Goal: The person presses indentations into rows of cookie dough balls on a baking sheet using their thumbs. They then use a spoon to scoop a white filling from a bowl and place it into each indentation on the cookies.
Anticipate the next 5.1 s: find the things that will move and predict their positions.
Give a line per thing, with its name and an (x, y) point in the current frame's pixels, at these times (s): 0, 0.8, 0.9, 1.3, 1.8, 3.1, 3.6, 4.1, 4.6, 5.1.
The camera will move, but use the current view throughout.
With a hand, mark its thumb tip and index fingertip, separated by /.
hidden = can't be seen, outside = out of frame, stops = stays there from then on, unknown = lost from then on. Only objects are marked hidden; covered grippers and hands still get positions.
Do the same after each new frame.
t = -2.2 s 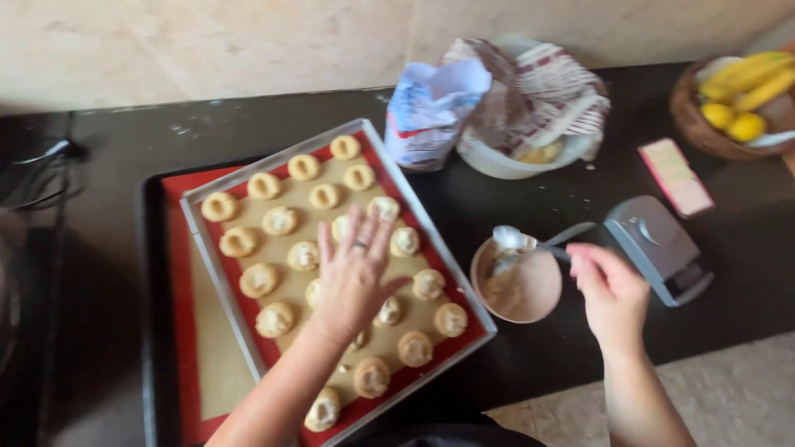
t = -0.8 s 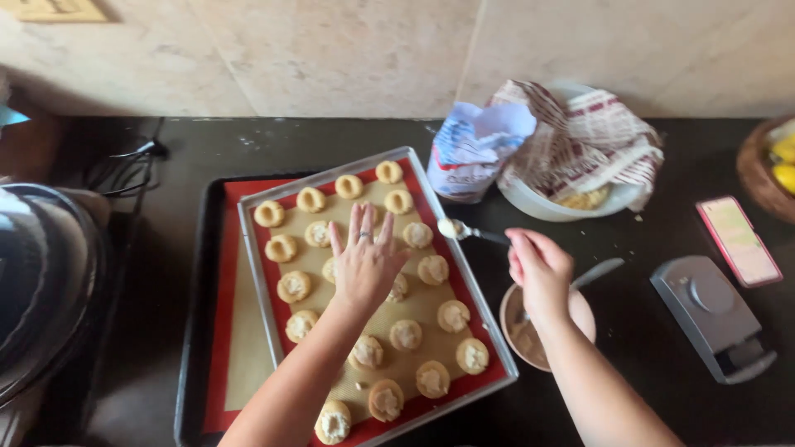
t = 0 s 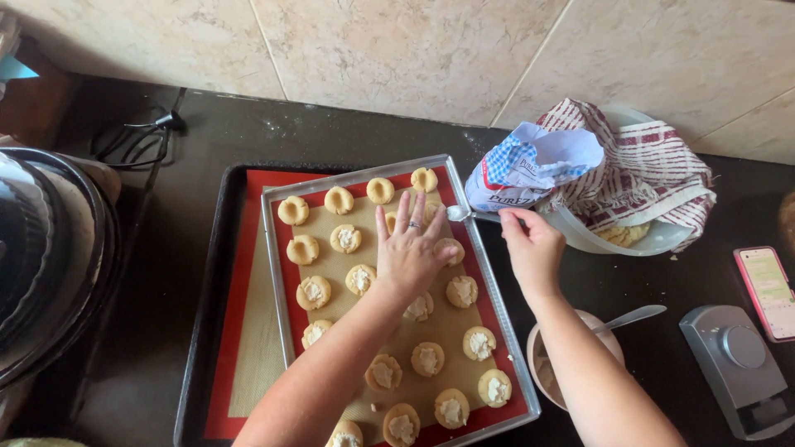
small black-handled spoon: (479, 215) (618, 348) (601, 374) (598, 376) (598, 419) (436, 217) (440, 222) (439, 225) (450, 232) (450, 224)
left hand: (461, 249)/(445, 207) (494, 308)/(495, 245) (520, 368)/(533, 287) (534, 402)/(551, 316) (534, 400)/(548, 318) (415, 253)/(408, 214) (407, 251)/(393, 214) (407, 257)/(391, 224) (402, 223)/(404, 212) (397, 234)/(401, 219)
right hand: (506, 213)/(505, 211) (668, 371)/(661, 361) (644, 399)/(638, 388) (608, 403)/(608, 389) (630, 443)/(626, 433) (452, 203)/(452, 205) (465, 214)/(460, 213) (471, 218)/(465, 217) (485, 224)/(478, 223) (485, 220)/(478, 219)

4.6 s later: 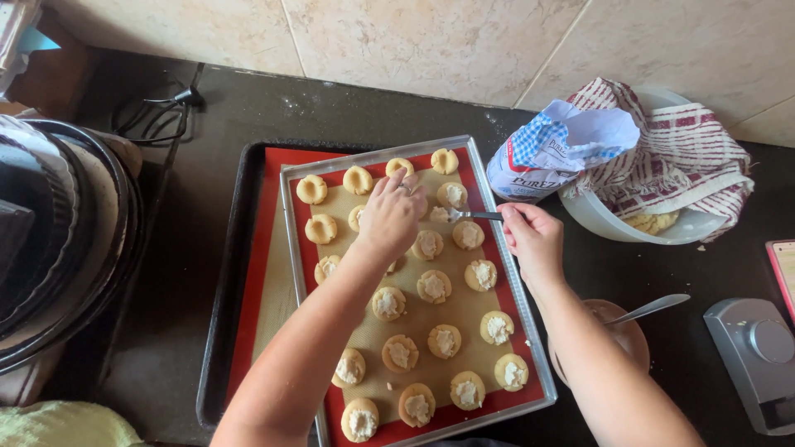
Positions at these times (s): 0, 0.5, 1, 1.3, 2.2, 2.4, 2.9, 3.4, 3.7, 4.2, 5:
small black-handled spoon: (471, 215) (471, 207) (456, 202) (466, 201) (409, 207) (366, 213) (344, 220) (453, 251) (659, 351) (666, 391) (640, 410)
large silver spoon: (627, 318) (627, 318) (627, 318) (627, 318) (627, 318) (627, 318) (627, 318) (627, 318) (627, 318) (632, 373) (666, 365)
left hand: (420, 204)/(422, 193) (416, 215)/(420, 200) (410, 230)/(422, 199) (418, 227)/(416, 191) (327, 239)/(322, 217) (335, 244)/(321, 220) (340, 257)/(326, 219) (336, 249)/(327, 230) (424, 303)/(420, 254) (567, 397)/(578, 318) (616, 411)/(599, 334)
right hand: (508, 207)/(500, 206) (507, 202)/(499, 202) (484, 196)/(477, 194) (497, 199)/(491, 197) (443, 200)/(436, 198) (395, 204)/(390, 204) (366, 215)/(365, 212) (491, 260)/(488, 253) (706, 377)/(699, 364) (692, 396)/(692, 393) (663, 430)/(657, 420)

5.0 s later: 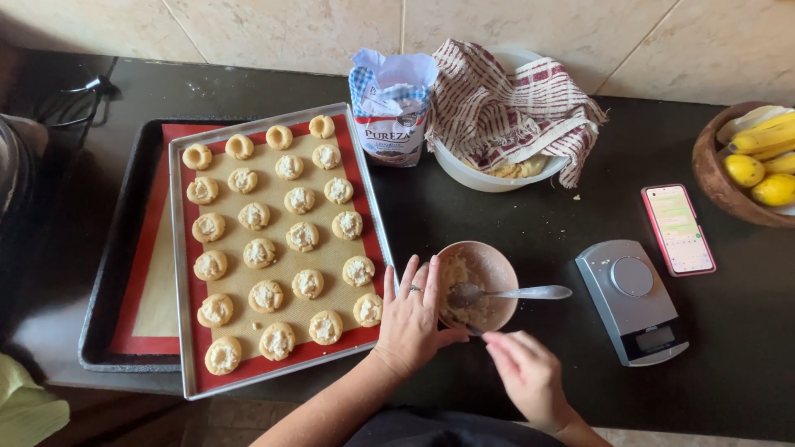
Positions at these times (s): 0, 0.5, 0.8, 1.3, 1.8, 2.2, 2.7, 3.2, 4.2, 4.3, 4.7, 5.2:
small black-handled spoon: (472, 329) (429, 260) (275, 175) (219, 175) (230, 161) (235, 170) (456, 230) (456, 307) (273, 189) (234, 183) (224, 181) (244, 181)
left hand: (469, 339)/(433, 260) (342, 277)/(313, 225) (219, 209)/(194, 182) (225, 215)/(207, 179) (217, 209)/(203, 182) (217, 208)/(201, 181) (237, 220)/(210, 174) (442, 331)/(452, 250) (212, 226)/(185, 193) (192, 217)/(167, 188) (210, 219)/(201, 187) (208, 220)/(198, 191)
right hand: (491, 346)/(486, 337) (467, 266)/(460, 263) (301, 166)/(305, 164) (234, 164)/(235, 163) (246, 146)/(246, 147) (252, 155)/(252, 156) (492, 243)/(493, 238) (461, 327)/(460, 319) (302, 174)/(302, 175) (255, 167)/(256, 169) (234, 159)/(240, 162) (260, 159)/(263, 161)

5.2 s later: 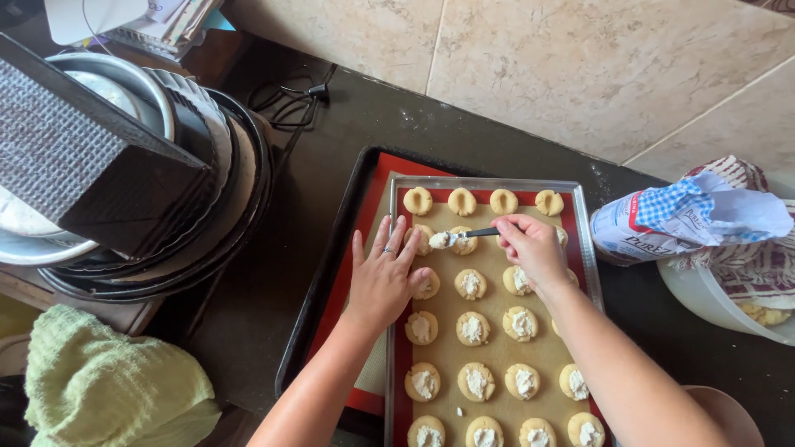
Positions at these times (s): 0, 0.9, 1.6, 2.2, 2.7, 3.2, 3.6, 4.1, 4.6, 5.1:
small black-handled spoon: (470, 233) (496, 196) (569, 239) (730, 438) outside (662, 321) (530, 202) (548, 200) (592, 223) (773, 418)
large silver spoon: outside outside outside outside (725, 421) (753, 419) stops
left hand: (432, 269)/(420, 231) (492, 234)/(471, 196) (488, 239)/(478, 194) outside/(699, 380) outside/(700, 381) (560, 308)/(549, 245) (523, 240)/(518, 191) (519, 232)/(505, 197) (513, 226)/(503, 191) (540, 236)/(530, 192)
right hand: (500, 219)/(496, 219) (519, 194)/(519, 192) (618, 249)/(614, 245) outside outside (715, 341)/(707, 333) (556, 199)/(556, 198) (570, 198)/(570, 195) (630, 238)/(628, 232) outside

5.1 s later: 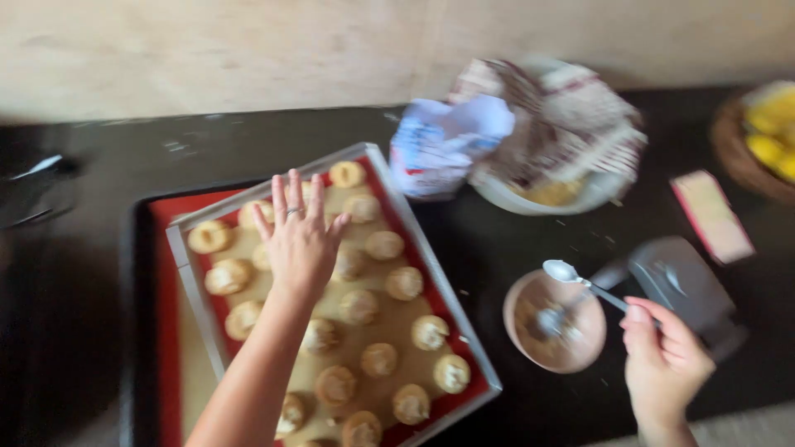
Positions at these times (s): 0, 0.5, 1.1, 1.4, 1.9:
small black-handled spoon: (593, 287) (555, 354) (576, 348) (523, 274) (375, 176)
large silver spoon: (581, 296) (588, 310) (578, 281) stops
left hand: (348, 218)/(317, 180) (526, 365)/(528, 280) (522, 362)/(507, 278) (406, 273)/(383, 227) (352, 193)/(333, 159)
right hand: (638, 309)/(636, 299) (563, 372)/(565, 362) (614, 365)/(604, 357) (565, 281)/(555, 279) (400, 177)/(401, 174)

